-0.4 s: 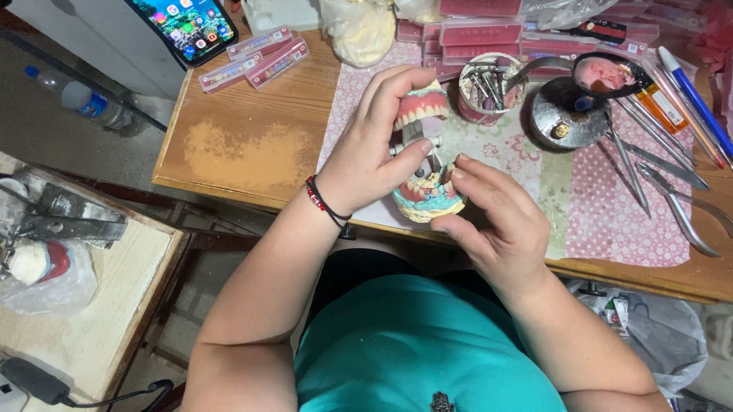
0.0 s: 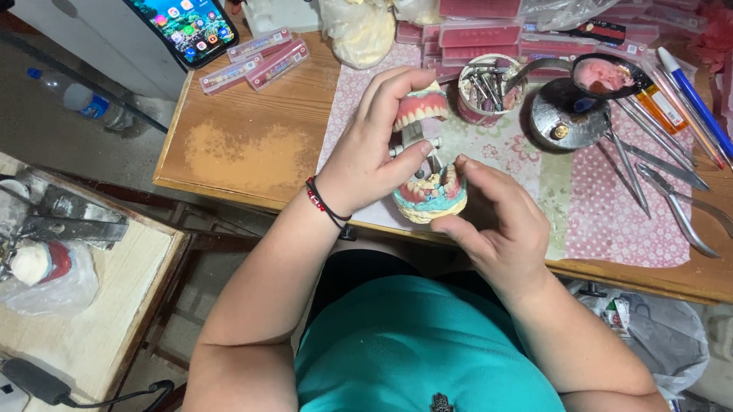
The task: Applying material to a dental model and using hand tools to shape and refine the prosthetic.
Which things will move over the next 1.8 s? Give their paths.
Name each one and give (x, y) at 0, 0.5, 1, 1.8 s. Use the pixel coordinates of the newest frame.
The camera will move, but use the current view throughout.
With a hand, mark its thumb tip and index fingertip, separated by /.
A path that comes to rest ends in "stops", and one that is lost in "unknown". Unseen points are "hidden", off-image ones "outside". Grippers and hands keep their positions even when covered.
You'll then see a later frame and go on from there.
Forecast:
dental model on hinged articulator: (427, 160) (431, 165) (437, 179) (429, 168)
left hand: (426, 142)/(428, 79) (416, 160)/(438, 94) (443, 246)/(450, 140) (415, 241)/(438, 104)
right hand: (436, 228)/(471, 166) (442, 227)/(485, 159) (442, 227)/(490, 168) (435, 228)/(483, 169)

